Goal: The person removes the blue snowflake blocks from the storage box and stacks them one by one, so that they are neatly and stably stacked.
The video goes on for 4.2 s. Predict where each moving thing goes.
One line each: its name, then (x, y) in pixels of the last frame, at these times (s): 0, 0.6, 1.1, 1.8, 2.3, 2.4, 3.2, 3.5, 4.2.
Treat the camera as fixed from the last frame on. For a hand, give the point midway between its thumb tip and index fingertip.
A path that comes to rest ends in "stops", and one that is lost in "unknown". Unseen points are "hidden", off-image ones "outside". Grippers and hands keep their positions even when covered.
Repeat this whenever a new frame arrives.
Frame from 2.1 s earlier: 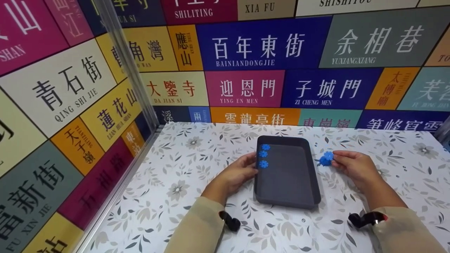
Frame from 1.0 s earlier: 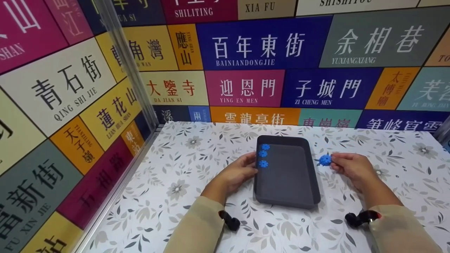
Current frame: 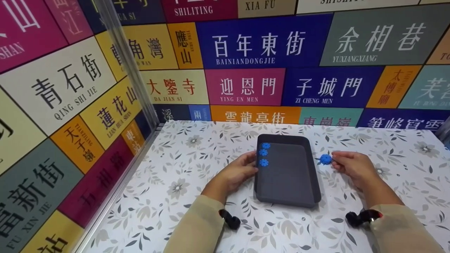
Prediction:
right hand: (334, 152) (328, 142) (311, 140) (287, 135) (279, 127) (279, 128) (268, 152) (268, 157) (269, 158)

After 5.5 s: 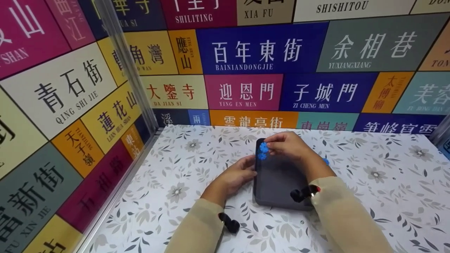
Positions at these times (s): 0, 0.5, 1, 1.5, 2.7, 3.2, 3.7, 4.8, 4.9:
blue snowflake block: (264, 147) (278, 147) (302, 145) (323, 150) (323, 161) (323, 162) (323, 161) hidden hidden
right hand: (270, 141) (285, 140) (308, 138) (329, 144) (329, 154) (331, 154) (332, 153) (292, 143) (288, 140)

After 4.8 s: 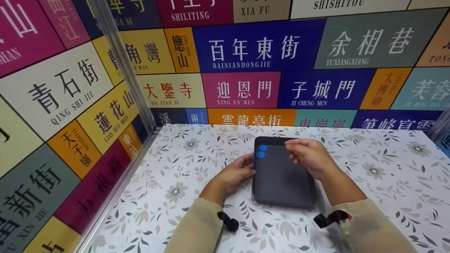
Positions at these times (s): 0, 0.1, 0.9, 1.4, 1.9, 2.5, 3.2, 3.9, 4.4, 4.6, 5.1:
blue snowflake block: (261, 154) (261, 154) (261, 154) (261, 154) (261, 154) (261, 154) (260, 156) (262, 153) (264, 142) (268, 137) (282, 137)
right hand: (290, 141) (287, 138) (281, 126) (273, 134) (267, 144) (266, 150) (265, 152) (267, 147) (271, 136) (274, 131) (289, 130)

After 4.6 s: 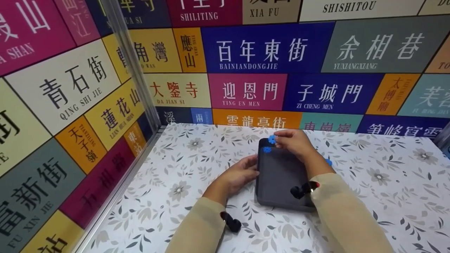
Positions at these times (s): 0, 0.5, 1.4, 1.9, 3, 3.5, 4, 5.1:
blue snowflake block: (273, 139) (287, 139) (328, 149) (327, 158) (326, 162) stops
right hand: (279, 133) (294, 132) (335, 144) (334, 152) (332, 155) (335, 154) (334, 148) (297, 137)

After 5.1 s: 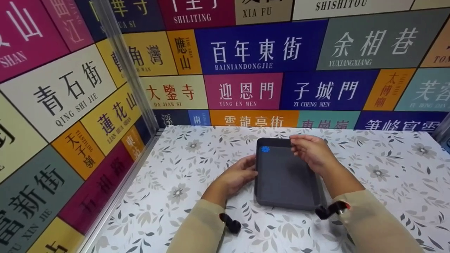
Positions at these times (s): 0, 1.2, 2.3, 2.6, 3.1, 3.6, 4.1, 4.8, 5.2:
blue snowflake block: (265, 149) (265, 149) (263, 153) (262, 154) (264, 155) (264, 153) (272, 143) (303, 145) (330, 148)
right hand: (294, 135) (275, 140) (268, 149) (267, 152) (269, 150) (269, 147) (277, 138) (309, 139) (334, 142)

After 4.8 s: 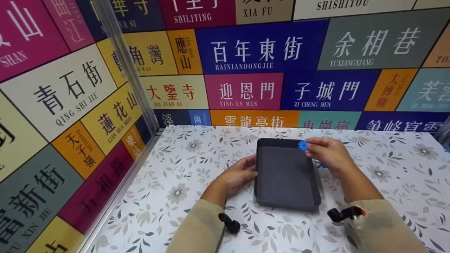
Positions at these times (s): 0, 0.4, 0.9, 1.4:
blue snowflake block: (303, 145) (330, 149) (330, 156) (326, 159)
right hand: (310, 140) (335, 143) (335, 151) (333, 153)

